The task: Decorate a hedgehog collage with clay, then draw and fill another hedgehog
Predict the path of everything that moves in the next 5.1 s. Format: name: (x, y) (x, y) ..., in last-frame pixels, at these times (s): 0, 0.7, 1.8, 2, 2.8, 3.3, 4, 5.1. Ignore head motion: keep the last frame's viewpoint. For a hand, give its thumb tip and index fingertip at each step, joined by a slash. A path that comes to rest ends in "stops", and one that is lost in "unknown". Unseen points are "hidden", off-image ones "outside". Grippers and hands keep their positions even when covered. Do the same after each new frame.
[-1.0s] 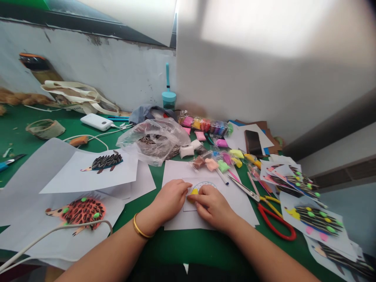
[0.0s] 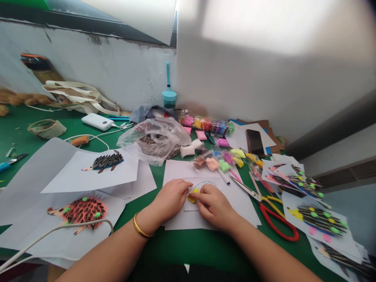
pink sculpting tool: (235, 175) (235, 175) (235, 175) (235, 175) (235, 175) hidden hidden (214, 177)
left hand: (188, 190)/(193, 187) (188, 190)/(194, 186) (189, 190)/(194, 186) (189, 190)/(194, 187) (194, 198)/(194, 196) (193, 210)/(193, 195) (179, 205)/(192, 195) (188, 216)/(186, 214)
right hand: (200, 202)/(189, 197) (199, 207)/(187, 199) (207, 201)/(194, 197) (208, 200)/(196, 197) (208, 195)/(201, 191) (233, 173)/(234, 174) (248, 176)/(247, 178) (216, 180)/(209, 178)

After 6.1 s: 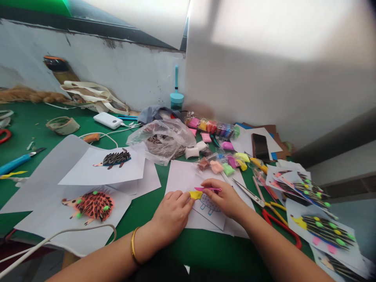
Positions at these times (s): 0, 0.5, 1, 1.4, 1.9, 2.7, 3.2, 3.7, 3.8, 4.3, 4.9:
pink sculpting tool: (208, 189) (201, 192) (200, 194) (200, 192) (201, 191) (205, 196) (210, 201) (211, 207) stops
right hand: (206, 190)/(201, 187) (201, 193)/(196, 193) (200, 194)/(196, 195) (197, 194)/(195, 195) (197, 192)/(196, 194) (203, 197)/(199, 197) (206, 200)/(201, 200) (208, 204)/(204, 207) (206, 205)/(202, 208) (205, 206)/(201, 208) (204, 206)/(199, 206)

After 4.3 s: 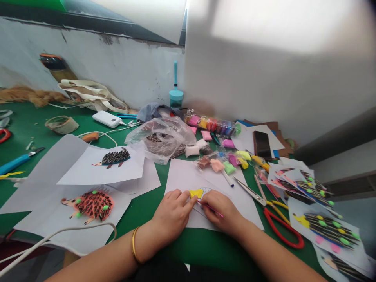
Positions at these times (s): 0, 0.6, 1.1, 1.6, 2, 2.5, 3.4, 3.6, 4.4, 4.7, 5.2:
pink sculpting tool: (210, 208) (209, 207) (215, 195) (215, 195) (214, 200) (214, 202) (218, 192) (217, 193) (216, 193) (216, 193) (222, 190)
left hand: (187, 209)/(197, 198) (191, 205)/(192, 199) (181, 191)/(188, 187) (186, 182)/(188, 181) (186, 185)/(195, 184) (187, 191)/(195, 188) (187, 192)/(198, 188) (186, 186)/(195, 183) (189, 191)/(193, 190) (188, 187)/(194, 185) (188, 182)/(191, 179)
right hand: (205, 205)/(201, 207) (204, 205)/(199, 206) (210, 195)/(206, 194) (210, 195)/(206, 194) (211, 200)/(206, 201) (210, 203)/(204, 202) (213, 192)/(209, 192) (213, 193)/(208, 193) (212, 193)/(207, 193) (211, 193)/(207, 193) (215, 188)/(211, 186)

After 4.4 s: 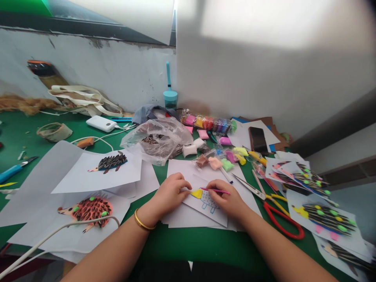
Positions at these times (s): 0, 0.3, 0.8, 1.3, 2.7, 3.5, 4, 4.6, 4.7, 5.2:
small paper with blue hedgehog drawing: (207, 204) (207, 204) (207, 204) (207, 204) (207, 204) (207, 204) (207, 204) (200, 203) (200, 201) (198, 195)
pink sculpting tool: (216, 190) (215, 191) (221, 187) (214, 193) (201, 193) (214, 193) (222, 180) (226, 186) stops
left hand: (188, 191)/(192, 190) (187, 187)/(193, 185) (187, 181)/(190, 179) (196, 186)/(194, 185) (185, 174)/(184, 177) (194, 182)/(190, 184) (193, 174)/(189, 171) (194, 174)/(196, 169) (193, 174)/(195, 168) (190, 183)/(193, 178)
right hand: (211, 191)/(207, 191) (211, 191)/(207, 191) (214, 186)/(210, 185) (206, 188)/(197, 182) (196, 189)/(192, 191) (204, 186)/(196, 178) (231, 183)/(217, 179) (200, 214)/(196, 200) (202, 213)/(197, 203) (207, 204)/(200, 199)

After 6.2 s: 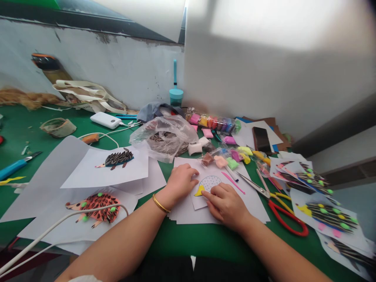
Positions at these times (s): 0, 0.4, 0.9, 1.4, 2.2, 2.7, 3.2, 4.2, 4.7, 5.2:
right hand: (209, 201)/(202, 194) (207, 201)/(201, 195) (205, 201)/(198, 196) (206, 200)/(199, 193) (206, 200)/(200, 189) (207, 198)/(201, 186) (209, 196)/(202, 187) (211, 195)/(202, 188) (212, 196)/(203, 193) (213, 197)/(206, 198)

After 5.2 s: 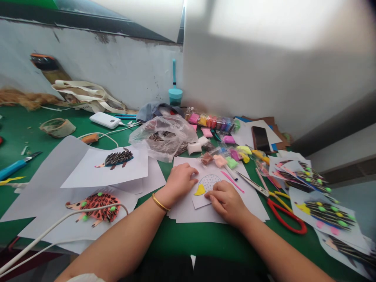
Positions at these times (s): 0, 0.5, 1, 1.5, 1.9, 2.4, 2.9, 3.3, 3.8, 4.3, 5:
right hand: (212, 196)/(206, 197) (212, 195)/(205, 196) (210, 195)/(203, 190) (209, 195)/(202, 187) (208, 196)/(201, 188) (206, 200)/(198, 196) (204, 201)/(196, 197) (205, 200)/(197, 194) (205, 199)/(198, 193) (206, 197)/(198, 190) (208, 193)/(201, 186)

